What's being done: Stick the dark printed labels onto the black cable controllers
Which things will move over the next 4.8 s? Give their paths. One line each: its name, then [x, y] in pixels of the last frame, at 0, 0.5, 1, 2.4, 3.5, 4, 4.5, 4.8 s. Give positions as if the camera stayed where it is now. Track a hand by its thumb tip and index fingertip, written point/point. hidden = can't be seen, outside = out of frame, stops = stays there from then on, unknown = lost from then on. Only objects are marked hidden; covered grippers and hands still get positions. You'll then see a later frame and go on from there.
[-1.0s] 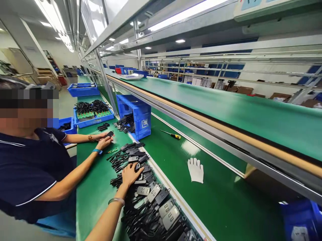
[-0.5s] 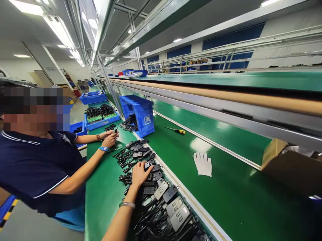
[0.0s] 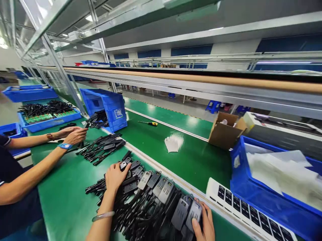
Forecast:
white label backing sheet: [249, 213] outside [252, 222] hidden hidden hidden hidden outside
left hand: [130, 164]/[121, 163] [123, 172]/[120, 172] [122, 172]/[121, 172] outside outside outside unknown
right hand: [197, 216]/[196, 202] [224, 211]/[222, 201] [244, 221]/[247, 220] unknown

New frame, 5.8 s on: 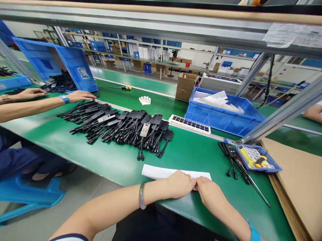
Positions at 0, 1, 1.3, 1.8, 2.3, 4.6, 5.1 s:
white label backing sheet: [176, 175] [174, 174] [173, 174] [175, 175] [176, 182] [179, 184] [182, 166]
dark printed label: hidden hidden hidden hidden hidden [215, 193] [223, 163]
dark printed label: hidden hidden hidden hidden hidden [203, 186] [205, 163]
left hand: [190, 185]/[190, 185] [198, 195]/[192, 188] [196, 193]/[194, 189] [198, 196]/[195, 190] [191, 189]/[188, 188] [148, 174]/[146, 160] [156, 165]/[155, 161]
right hand: [200, 186]/[197, 191] [204, 195]/[203, 200] [206, 195]/[202, 198] [206, 196]/[202, 196] [204, 189]/[206, 197] [221, 180]/[212, 180] [233, 163]/[229, 163]

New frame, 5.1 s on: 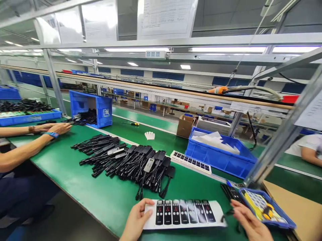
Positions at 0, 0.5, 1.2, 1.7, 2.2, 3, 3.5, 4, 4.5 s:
white label backing sheet: [184, 214] [191, 202] stops
black cable controller: [171, 172] [172, 169] [195, 189] [202, 198] [201, 198] [201, 200] stops
dark printed label: [229, 213] [221, 202] [212, 189] [203, 200] [202, 201] stops
left hand: [155, 210]/[153, 205] [174, 177]/[174, 171] [202, 192]/[197, 191] [206, 211]/[206, 198] [206, 208]/[205, 198] [207, 207]/[206, 200] [198, 195]/[206, 202] [200, 196]/[207, 208] [198, 194]/[205, 204]

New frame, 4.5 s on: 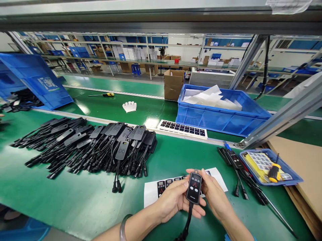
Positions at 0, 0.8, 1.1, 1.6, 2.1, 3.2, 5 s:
black cable controller: [194, 188] [193, 191] [192, 189] [189, 189] [193, 191] [192, 192] [214, 163]
dark printed label: [194, 188] [193, 191] [192, 189] [189, 189] [193, 191] [192, 192] [214, 163]
left hand: [190, 179]/[200, 187] [191, 184]/[200, 191] [190, 181]/[199, 181] [194, 186]/[198, 190] [195, 190]/[198, 177] [195, 192]/[199, 179] unknown
right hand: [202, 168]/[188, 171] [189, 179]/[186, 181] [187, 194]/[185, 174] [195, 176]/[183, 176] [194, 188]/[190, 170] [194, 192]/[188, 173] [210, 170]/[211, 162]

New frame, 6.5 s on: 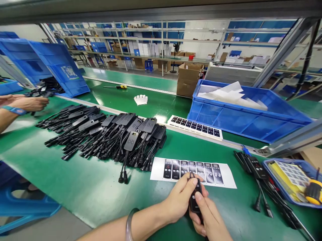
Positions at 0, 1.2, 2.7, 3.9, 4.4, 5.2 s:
black cable controller: [195, 195] [194, 195] [195, 194] hidden hidden [242, 161]
black cable controller: [131, 141] [131, 141] [131, 141] [131, 141] [128, 136] [204, 187]
dark printed label: [217, 173] [217, 173] [217, 173] [237, 160] [231, 170] [217, 190]
left hand: [197, 177]/[201, 181] [201, 175]/[199, 183] [193, 169]/[200, 180] [198, 194]/[198, 175] [127, 145]/[122, 138] [209, 205]/[204, 183]
right hand: [195, 193]/[188, 198] [204, 186]/[186, 184] [194, 189]/[188, 199] [238, 169]/[238, 166] unknown

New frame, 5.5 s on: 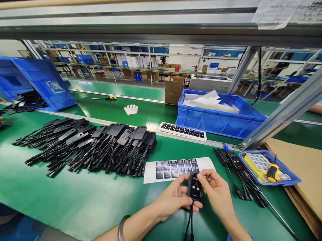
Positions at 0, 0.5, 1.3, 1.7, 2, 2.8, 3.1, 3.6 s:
dark printed label: [196, 186] [195, 186] [194, 187] [193, 185] [191, 187] [189, 186] [192, 191] [191, 189]
left hand: [197, 204]/[194, 180] [199, 200]/[195, 180] [199, 201]/[194, 183] [191, 181]/[192, 180] [192, 182]/[192, 184] [189, 178]/[198, 191] [191, 182]/[197, 197] [181, 173]/[202, 193]
right hand: [199, 175]/[199, 178] [198, 175]/[199, 178] [196, 175]/[199, 174] [202, 172]/[193, 171] [200, 177]/[191, 167] [184, 191]/[187, 166] [194, 175]/[190, 180] [185, 187]/[185, 179]

